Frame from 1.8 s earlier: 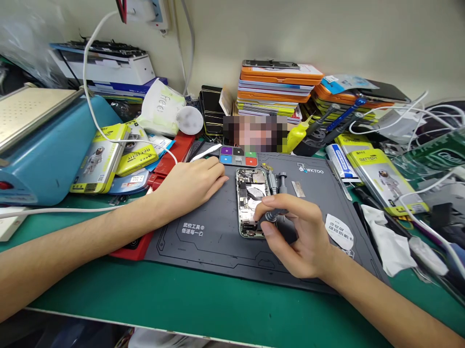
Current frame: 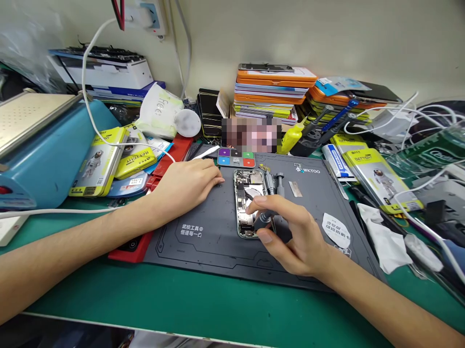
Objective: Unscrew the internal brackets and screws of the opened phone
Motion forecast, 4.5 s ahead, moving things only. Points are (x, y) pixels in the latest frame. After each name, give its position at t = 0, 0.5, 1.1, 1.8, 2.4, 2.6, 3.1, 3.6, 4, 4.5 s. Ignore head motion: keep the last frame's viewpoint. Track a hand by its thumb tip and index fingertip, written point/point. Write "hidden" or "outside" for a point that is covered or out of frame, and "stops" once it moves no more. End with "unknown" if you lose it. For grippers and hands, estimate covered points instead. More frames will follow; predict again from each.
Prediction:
gray precision screwdriver: (262, 219) (262, 218) (261, 219) (264, 217) (278, 199) (280, 198) (292, 186) (289, 190) (293, 187) (299, 187)
left hand: (219, 177)/(216, 180) (219, 175)/(216, 178) (221, 174)/(217, 178) (229, 181)/(222, 186) (242, 219)/(242, 221) (243, 216)/(243, 219) (216, 175)/(209, 180) (214, 184)/(204, 186) (214, 178)/(203, 184) (240, 207)/(223, 208)
right hand: (257, 229)/(252, 200) (256, 225)/(254, 199) (258, 224)/(252, 203) (260, 223)/(256, 202) (270, 207)/(291, 180) (272, 203)/(290, 178) (295, 182)/(310, 159) (292, 184)/(300, 163) (296, 179)/(306, 158) (291, 187)/(308, 165)

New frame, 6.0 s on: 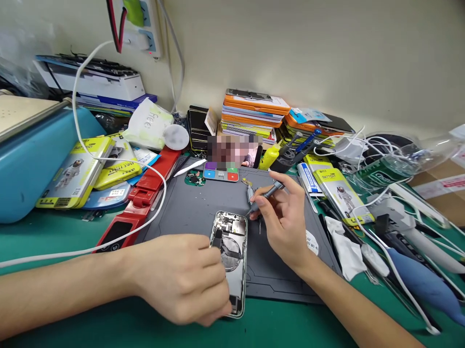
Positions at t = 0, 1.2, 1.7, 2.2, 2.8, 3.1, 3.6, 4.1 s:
gray precision screwdriver: (263, 198) (255, 203) (248, 213) (247, 213) (253, 209) (256, 208) (251, 212) (250, 212)
left hand: (231, 296)/(208, 287) (224, 235)/(215, 239) (221, 234)/(214, 236) (223, 231)/(218, 232) (223, 230)/(221, 229) (221, 219)/(221, 222) (220, 228)/(204, 237) (222, 229)/(205, 238)
right hand: (258, 197)/(271, 173) (248, 210)/(253, 186) (253, 217)/(244, 193) (243, 221)/(244, 194) (250, 213)/(263, 193) (253, 212)/(257, 187) (250, 218)/(248, 194) (248, 219)/(245, 196)

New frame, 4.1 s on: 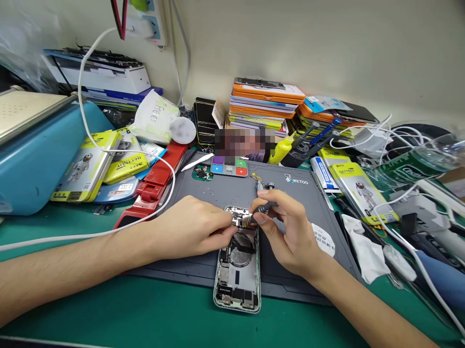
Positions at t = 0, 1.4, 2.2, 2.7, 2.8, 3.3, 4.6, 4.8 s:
gray precision screwdriver: (262, 209) (258, 214) (279, 202) (268, 202) (266, 203) (263, 205) (258, 209) (258, 206)
left hand: (232, 226)/(214, 235) (231, 226)/(218, 231) (233, 220)/(228, 220) (237, 237)/(230, 235) (236, 238)/(230, 235) (236, 236)/(230, 234) (237, 237)/(230, 232) (240, 235)/(231, 231)
right hand: (259, 216)/(258, 192) (264, 219)/(259, 193) (271, 206)/(286, 178) (262, 207)/(269, 180) (261, 208)/(267, 181) (258, 210)/(263, 183) (270, 205)/(257, 183) (270, 205)/(259, 182)

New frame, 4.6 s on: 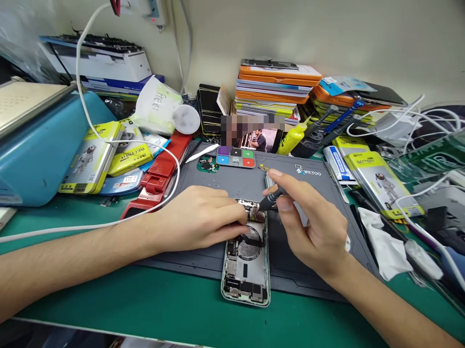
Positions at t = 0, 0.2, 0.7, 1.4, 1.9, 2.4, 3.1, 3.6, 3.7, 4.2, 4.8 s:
gray precision screwdriver: (269, 201) (270, 199) (270, 199) (269, 196) (299, 190) (289, 193) (284, 190) (283, 190) (283, 190) (287, 189) (283, 190)
left hand: (246, 230)/(238, 225) (248, 228)/(239, 224) (244, 224)/(228, 227) (241, 222)/(219, 231) (249, 219)/(239, 219) (248, 211)/(252, 219) (248, 217)/(248, 215) (248, 217)/(246, 218) (249, 218)/(247, 218) (249, 212)/(250, 216) (249, 216)/(247, 218)
right hand: (282, 198)/(269, 173) (283, 197)/(272, 172) (280, 200)/(268, 174) (269, 202)/(268, 171) (285, 194)/(324, 156) (278, 197)/(301, 165) (279, 190)/(298, 161) (279, 189)/(296, 161) (279, 190)/(296, 162) (281, 189)/(302, 160) (276, 190)/(294, 163)

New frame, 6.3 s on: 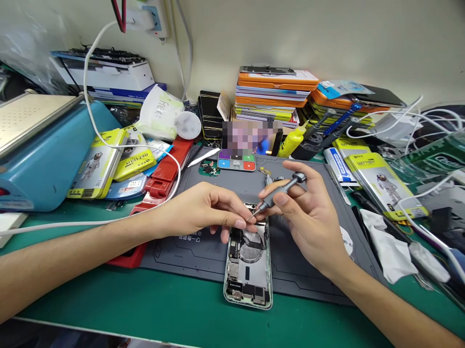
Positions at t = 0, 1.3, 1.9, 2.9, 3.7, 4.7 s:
gray precision screwdriver: (278, 194) (287, 186) (279, 203) (268, 211) (272, 210) (301, 159)
left hand: (250, 227)/(252, 224) (250, 205)/(250, 218) (240, 181)/(232, 210) (244, 183)/(232, 209) (210, 150)/(209, 169) unknown
right hand: (276, 189)/(284, 165) (289, 179)/(297, 154) (270, 211)/(280, 179) (265, 217)/(267, 186) (280, 208)/(267, 183) (288, 159)/(284, 142)

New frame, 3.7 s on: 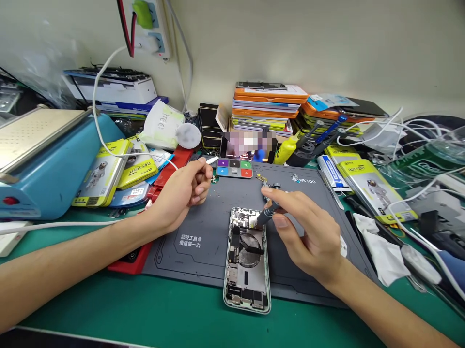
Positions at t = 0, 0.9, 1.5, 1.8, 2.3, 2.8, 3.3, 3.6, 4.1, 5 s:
opened phone chassis: (247, 258) (247, 258) (247, 258) (247, 258) (249, 252) (251, 235) (250, 229) stops
gray precision screwdriver: (266, 215) (292, 167) (274, 154) (290, 152) (314, 189) (312, 191) (318, 196) (300, 194) (312, 196) (310, 191)
right hand: (274, 213)/(261, 190) (281, 166)/(277, 151) (258, 152)/(263, 142) (284, 148)/(274, 138) (312, 178)/(307, 168) (306, 189)/(305, 168) (309, 191)/(305, 172) (294, 194)/(288, 176) (306, 188)/(306, 169) (300, 192)/(302, 168)

